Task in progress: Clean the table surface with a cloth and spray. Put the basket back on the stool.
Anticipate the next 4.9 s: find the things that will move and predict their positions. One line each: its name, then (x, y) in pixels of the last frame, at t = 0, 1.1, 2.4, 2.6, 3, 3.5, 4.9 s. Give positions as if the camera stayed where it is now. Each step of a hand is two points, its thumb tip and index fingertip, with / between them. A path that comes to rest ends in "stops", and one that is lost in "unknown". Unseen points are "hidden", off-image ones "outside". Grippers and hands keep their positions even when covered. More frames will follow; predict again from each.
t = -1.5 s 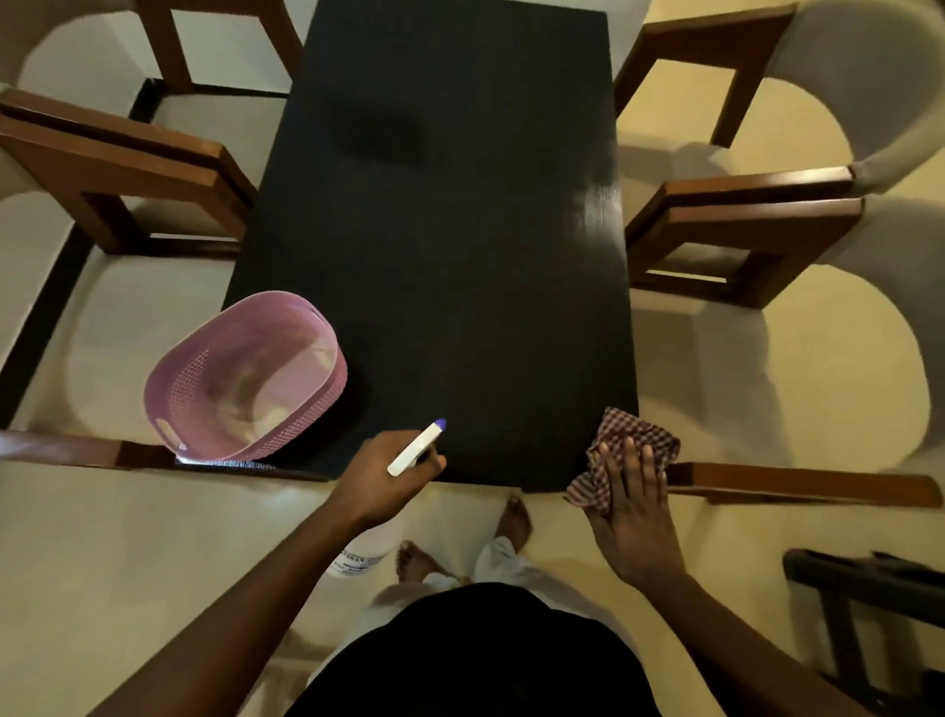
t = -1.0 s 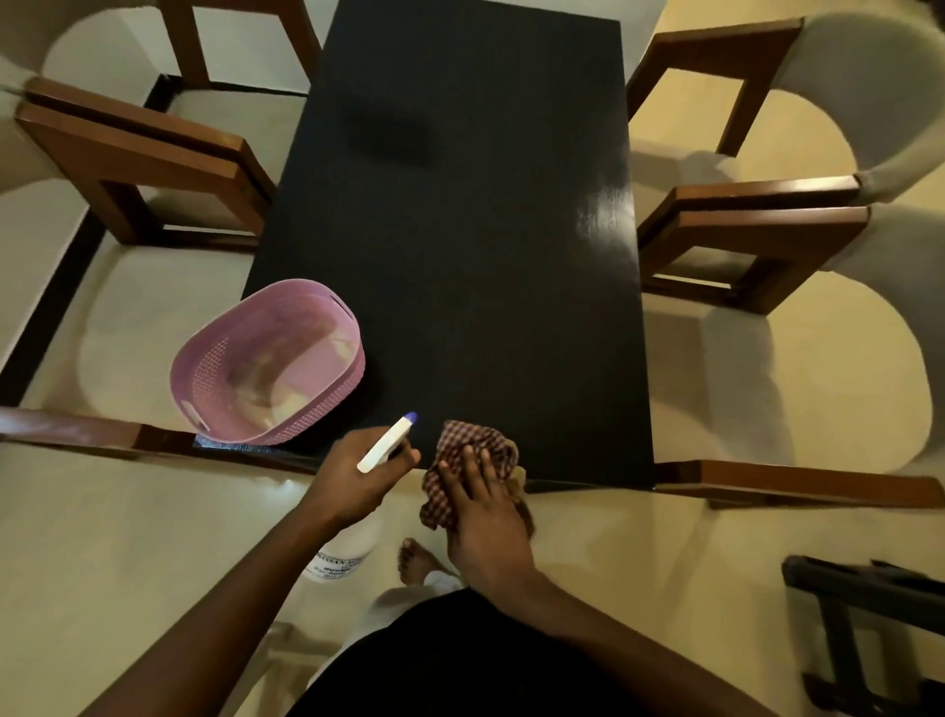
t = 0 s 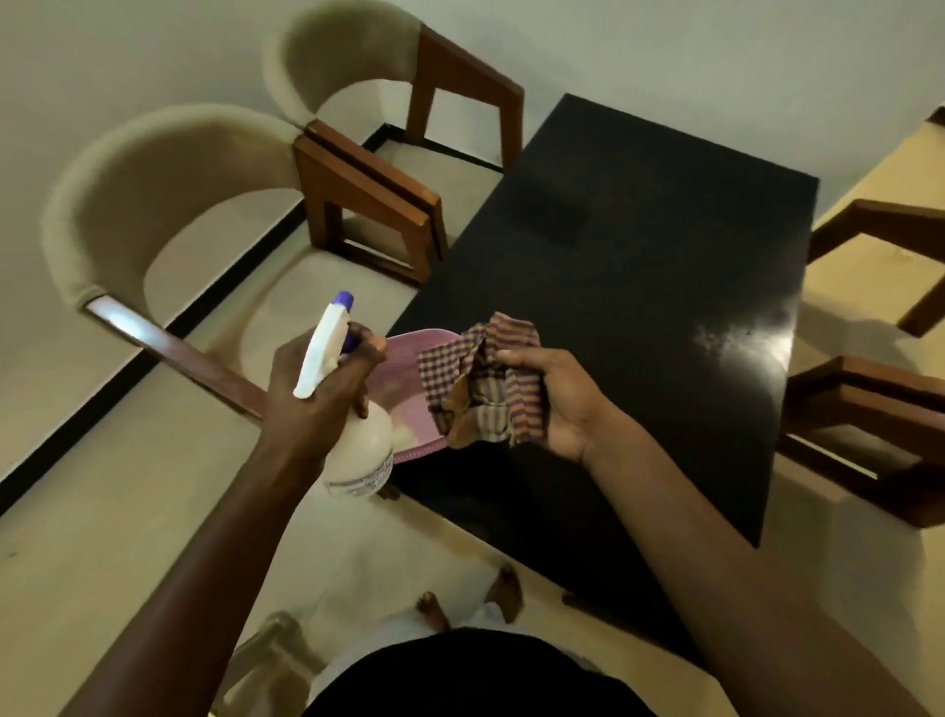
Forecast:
white spray bottle: (347, 414) (373, 402) (366, 406) stops
checkered cloth: (481, 384) (410, 385) (430, 395) stops
left hand: (377, 338)/(377, 352) (388, 405)/(367, 347) outside outside outside outside outside
right hand: (498, 362)/(475, 363) (403, 424)/(410, 371) outside outside outside outside outside

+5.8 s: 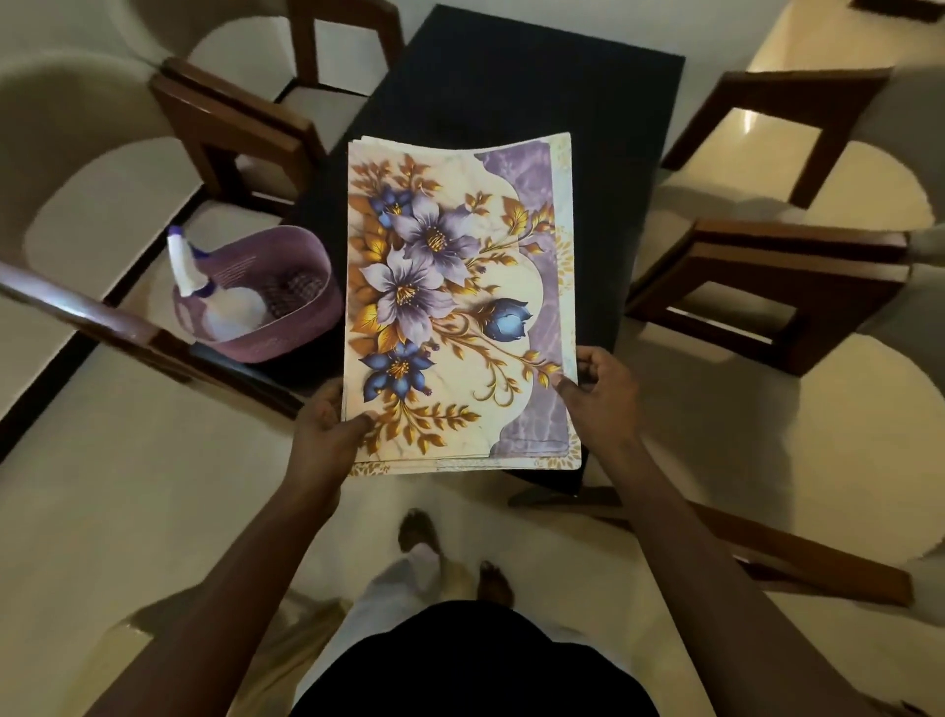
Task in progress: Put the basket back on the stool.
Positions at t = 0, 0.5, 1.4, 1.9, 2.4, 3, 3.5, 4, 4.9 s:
white spray bottle: (222, 303) (222, 303) (222, 303) (222, 303) (222, 303) (126, 470) (36, 716) outside outside
checkered cloth: (294, 291) (294, 291) (294, 291) (294, 291) (294, 291) (215, 424) (129, 625) outside outside
pink plastic basket: (258, 296) (258, 296) (258, 296) (258, 296) (262, 296) (181, 431) (100, 644) outside outside
purple floral table mat: (458, 303) (495, 333) (504, 346) stops
left hand: (374, 419)/(370, 385) (406, 389)/(413, 365) (307, 389)/(309, 371) (170, 330)/(176, 324) (164, 323)/(175, 311) (65, 511)/(80, 493) outside outside outside
right hand: (550, 370)/(564, 356) (560, 389)/(572, 383) (481, 338)/(487, 326) (330, 249)/(338, 242) (313, 258)/(298, 256) (223, 377)/(211, 376) (129, 580)/(127, 586) outside/(76, 700) outside

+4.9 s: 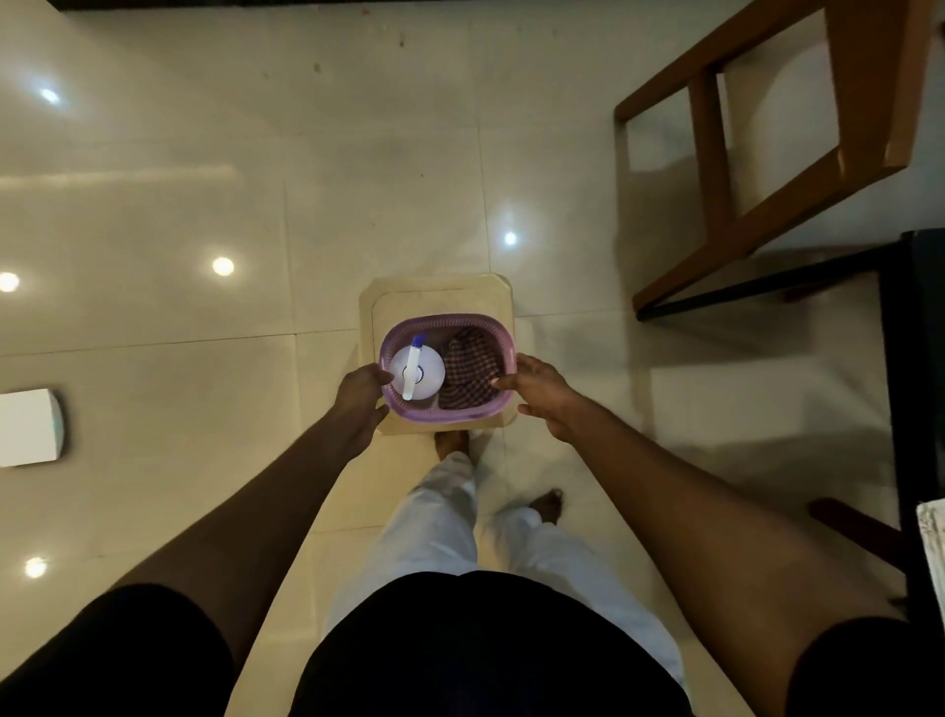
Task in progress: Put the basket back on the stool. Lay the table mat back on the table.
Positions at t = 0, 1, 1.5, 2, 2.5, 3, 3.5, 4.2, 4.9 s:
purple floral table mat: (935, 554) (935, 554) (935, 554) (935, 554) outside outside outside outside outside
left hand: (387, 384)/(397, 375) (707, 407)/(715, 385) outside outside outside outside outside outside outside
right hand: (496, 383)/(499, 364) (770, 459)/(770, 429) outside outside outside outside outside outside outside

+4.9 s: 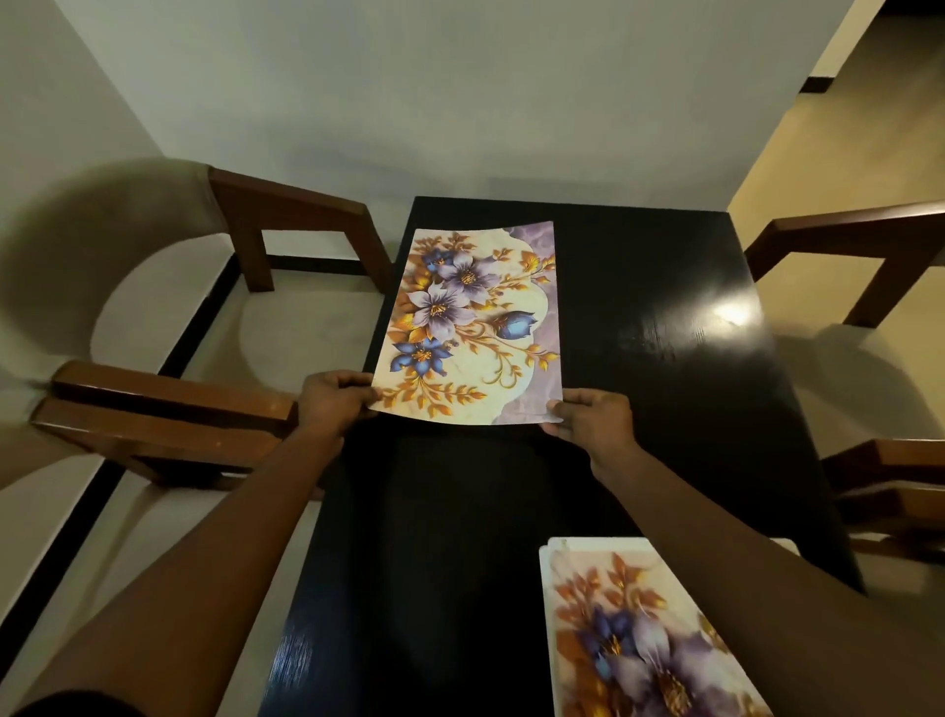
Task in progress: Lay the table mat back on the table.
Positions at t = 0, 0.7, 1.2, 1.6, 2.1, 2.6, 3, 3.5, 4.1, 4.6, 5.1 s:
purple floral table mat: (657, 650) (657, 650) (657, 650) (657, 650) (657, 650) (657, 650) (608, 651) (624, 674) (653, 443) (650, 339) (650, 329)
left hand: (380, 393)/(374, 381) (376, 381)/(371, 374) (367, 376)/(359, 371) (430, 445)/(426, 436) outside outside outside outside (617, 669)/(619, 661) (594, 431)/(592, 424) (589, 406)/(586, 400)
right hand: (548, 407)/(554, 397) (540, 398)/(545, 398) (554, 393)/(559, 396) (611, 464)/(610, 466) outside outside outside outside outside/(941, 715) (818, 458)/(816, 452) (788, 420)/(795, 417)

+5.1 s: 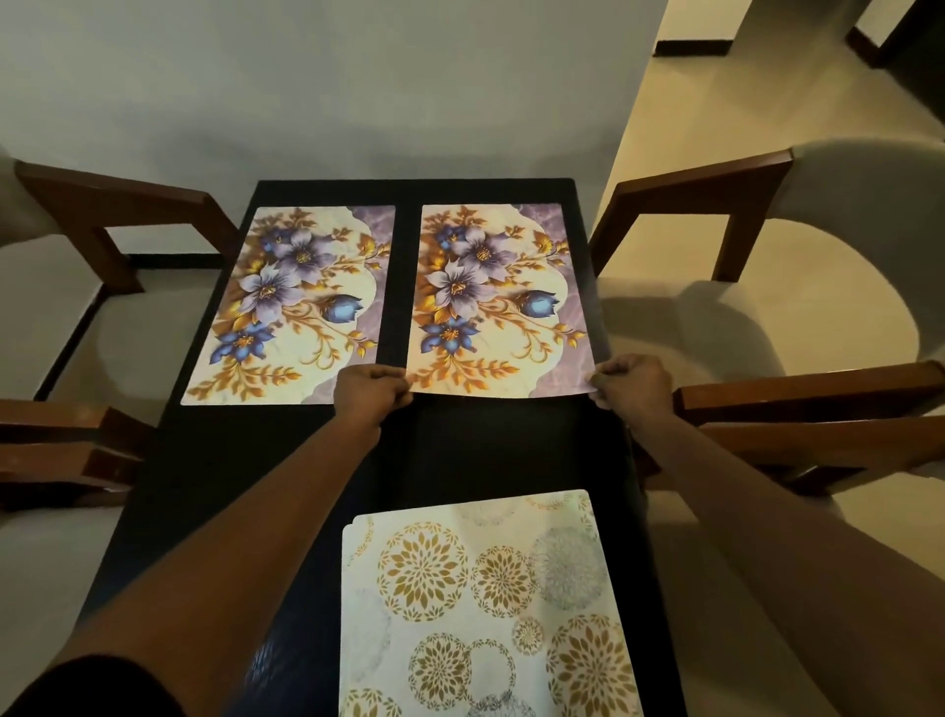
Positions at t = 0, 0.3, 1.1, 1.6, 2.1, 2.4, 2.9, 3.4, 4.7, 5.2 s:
white mat with gold circles: (484, 621) (484, 621) (484, 621) (484, 621) (484, 621) (484, 621) (488, 651) (492, 658) (265, 617) (259, 628)
left hand: (409, 383)/(407, 376) (409, 384)/(407, 377) (400, 456)/(398, 444) outside outside outside outside outside outside outside
right hand: (591, 377)/(595, 374) (591, 377)/(595, 378) (588, 492)/(587, 494) outside outside outside outside outside outside outside

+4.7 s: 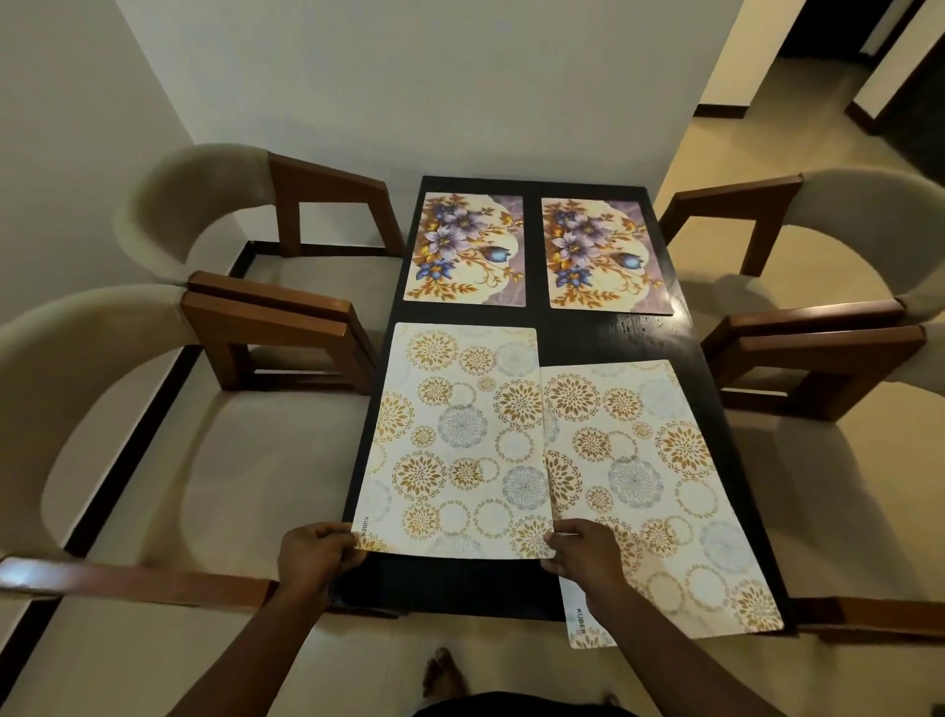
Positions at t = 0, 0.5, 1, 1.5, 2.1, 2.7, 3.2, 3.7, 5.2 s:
white mat with gold circles: (644, 488) (644, 488) (644, 488) (644, 488) (644, 488) (647, 490) (658, 488) (689, 446) (648, 446)
left hand: (353, 543)/(353, 537) (352, 545)/(350, 542) (350, 547)/(346, 542) (342, 545)/(337, 538) (500, 584)/(494, 581) (589, 633)/(582, 621) (596, 630)/(583, 608) (622, 562)/(616, 545) (566, 562)/(562, 556)
right hand: (546, 542)/(551, 534) (544, 542)/(550, 536) (542, 545)/(549, 539) (549, 549)/(550, 556) (669, 562)/(674, 546) (778, 614)/(780, 591) (781, 590)/(770, 575) (807, 551)/(796, 538) (751, 560)/(753, 556)

